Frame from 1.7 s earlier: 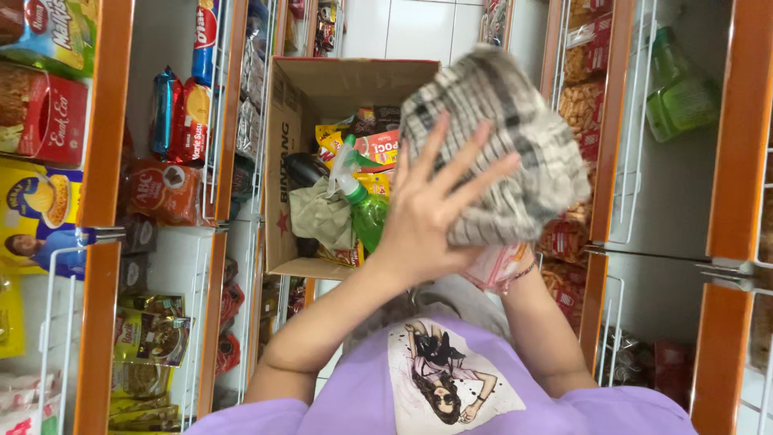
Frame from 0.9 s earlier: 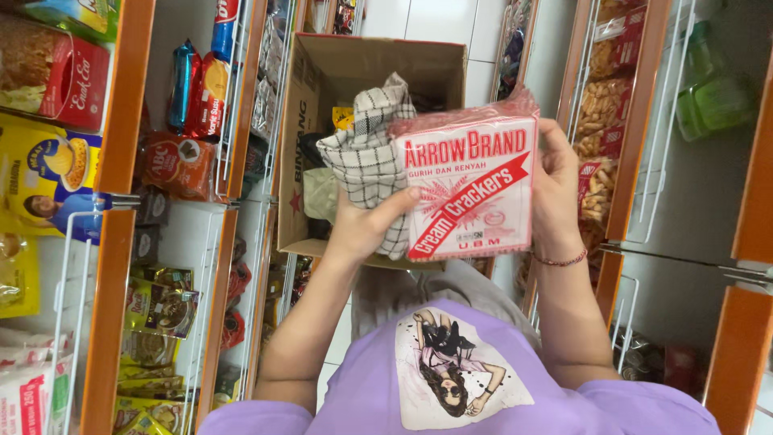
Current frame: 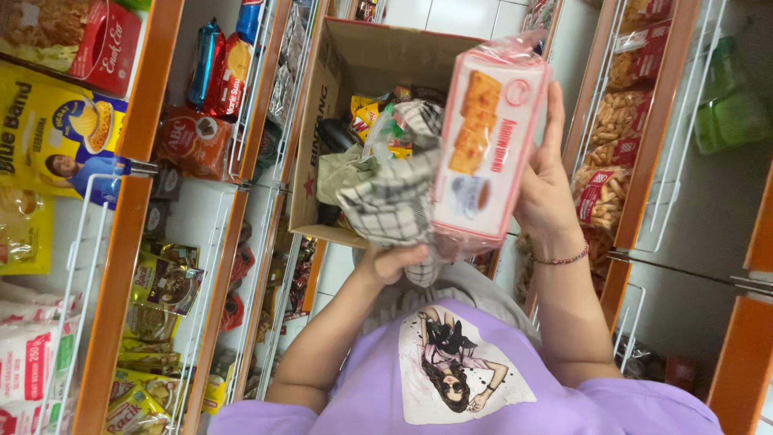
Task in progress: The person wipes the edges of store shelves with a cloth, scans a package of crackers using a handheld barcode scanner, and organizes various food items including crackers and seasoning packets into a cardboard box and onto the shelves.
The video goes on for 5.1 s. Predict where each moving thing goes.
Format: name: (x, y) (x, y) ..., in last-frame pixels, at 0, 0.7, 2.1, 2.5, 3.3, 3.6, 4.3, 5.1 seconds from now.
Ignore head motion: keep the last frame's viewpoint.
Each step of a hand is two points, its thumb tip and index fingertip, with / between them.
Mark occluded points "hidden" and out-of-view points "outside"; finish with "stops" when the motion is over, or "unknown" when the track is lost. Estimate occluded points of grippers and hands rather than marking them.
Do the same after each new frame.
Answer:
Arrow Brand cream crackers pack: (489, 145) (475, 194) (567, 162) (637, 112) (581, 71) (532, 82) (521, 83) (502, 89)
black and white checkered cloth: (396, 196) (369, 139) (475, 194) (467, 151) (445, 151) stops
black handheld barcode scanner: (336, 135) (336, 135) (336, 135) (336, 135) (363, 142) (372, 158) (318, 153) (379, 210)
left hand: (422, 251)/(428, 205) (375, 172)/(416, 162) (475, 254)/(488, 188) (491, 189)/(454, 117) (379, 167)/(351, 143) (392, 190)/(368, 173) (362, 191)/(357, 175) (406, 241)/(382, 205)
right hand: (518, 156)/(516, 113) (539, 200)/(494, 163) (580, 182)/(575, 136) (678, 158)/(703, 121) (588, 135)/(675, 96) (536, 133)/(605, 88) (551, 110)/(554, 74) (527, 114)/(538, 83)

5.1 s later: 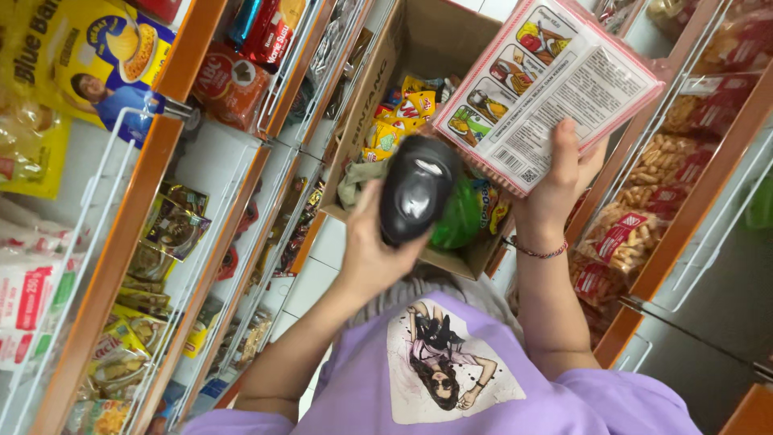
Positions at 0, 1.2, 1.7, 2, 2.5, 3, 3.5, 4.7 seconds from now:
Arrow Brand cream crackers pack: (546, 97) (106, 228) outside outside hidden hidden hidden hidden
black handheld barcode scanner: (417, 190) (304, 183) stops
left hand: (425, 229)/(409, 189) (125, 374)/(115, 251) outside outside unknown
right hand: (568, 125)/(581, 97) (191, 402)/(255, 283) outside outside unknown

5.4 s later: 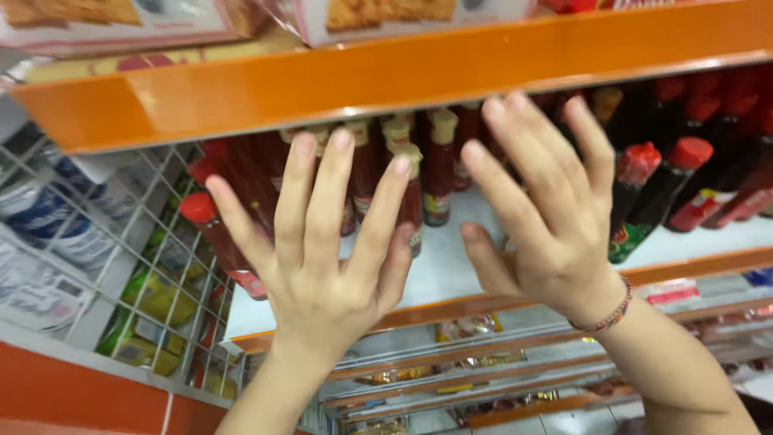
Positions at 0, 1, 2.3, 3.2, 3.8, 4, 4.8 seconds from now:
left hand: (398, 214)/(402, 162) outside outside outside outside outside outside
right hand: (464, 209)/(474, 143) outside outside outside outside outside outside

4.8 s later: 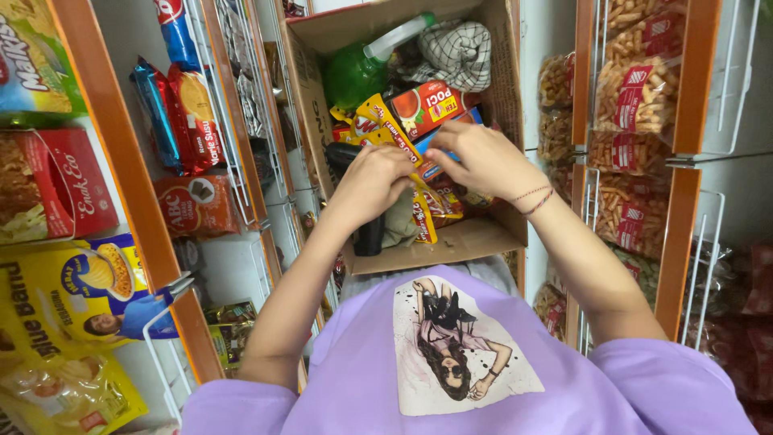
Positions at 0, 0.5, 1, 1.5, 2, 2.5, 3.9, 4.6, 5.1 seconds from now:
olive green cloth: (400, 222) (400, 222) (400, 222) (391, 194) (360, 203) (287, 205) (313, 285) (271, 269) (296, 207)
yellow Masako seasoning pouch: (425, 193) (443, 171) (506, 145) (496, 120) (459, 126) (405, 172) (336, 156) (360, 170) (373, 154)
left hand: (407, 186)/(409, 176) (409, 142)/(416, 130) (459, 127)/(475, 118) (398, 230)/(387, 210) (348, 196)/(339, 190) (376, 201)/(317, 155) (352, 234)/(327, 208) (349, 251)/(300, 216) (386, 203)/(334, 158)
right hand: (434, 158)/(438, 150) (530, 152)/(452, 159) (497, 168)/(496, 127) (540, 109)/(508, 90) (498, 110)/(482, 88) (430, 155)/(383, 144) (396, 111)/(355, 87) (395, 128)/(349, 135) (387, 142)/(337, 147)

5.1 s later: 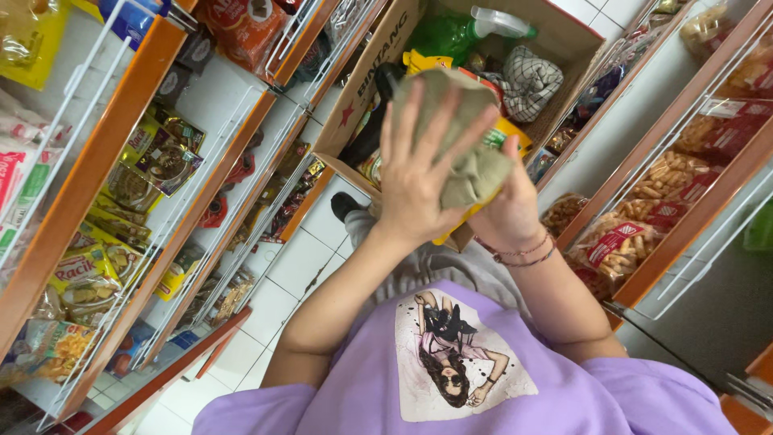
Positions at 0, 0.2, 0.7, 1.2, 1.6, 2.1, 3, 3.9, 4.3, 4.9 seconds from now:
black and white checkered cloth: (529, 82) (529, 82) (529, 82) (519, 95) (633, 118) (528, 96) (454, 184) (460, 87) (528, 118) (528, 196)
olive green cloth: (457, 139) (459, 187) (440, 175) (422, 163) stops
yellow Masako seasoning pouch: (501, 139) (504, 119) (645, 139) (628, 169) (613, 178) (549, 177) (553, 121) (519, 157) (556, 156) (585, 96)
left hand: (484, 186)/(482, 122) (472, 226)/(491, 189) (449, 191)/(466, 136) (485, 113)/(506, 87) (577, 232)/(615, 139) (518, 178)/(522, 140) (478, 190)/(464, 142) (476, 151)/(476, 109) (509, 185)/(516, 160) (504, 235)/(497, 238)
right hand: (515, 136)/(457, 117) (572, 116)/(519, 76) (757, 160)/(714, 112) (725, 188)/(684, 141) (616, 169)/(566, 140) (601, 144)/(544, 120) (607, 141)/(598, 90) (574, 152)/(516, 126) (567, 146)/(519, 123) (680, 106)/(635, 68)

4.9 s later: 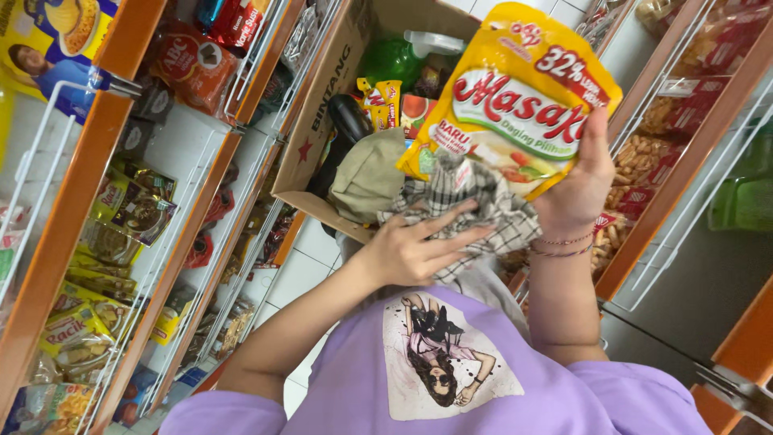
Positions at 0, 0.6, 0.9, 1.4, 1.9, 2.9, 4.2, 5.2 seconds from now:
black and white checkered cloth: (469, 211) (402, 145) (402, 145) (402, 145) (402, 145) (402, 145) (402, 145) hidden
black handheld barcode scanner: (345, 123) (345, 123) (345, 123) (345, 123) (332, 134) (343, 238) hidden hidden
yellow Masako seasoning pouch: (517, 106) (559, 108) (464, 123) (433, 121) (452, 101) (491, 74) (273, 155) outside
left hand: (458, 249)/(452, 252) (474, 221)/(458, 148) (456, 200)/(429, 143) (355, 150)/(360, 126) (348, 170)/(334, 149) (411, 273)/(405, 247) (328, 241)/(265, 183) outside
right hand: (606, 111)/(561, 76) (630, 134)/(584, 86) (512, 190)/(579, 81) (456, 162)/(452, 123) (462, 149)/(467, 110) (491, 131)/(488, 90) (359, 262)/(347, 198) (45, 325)/outside

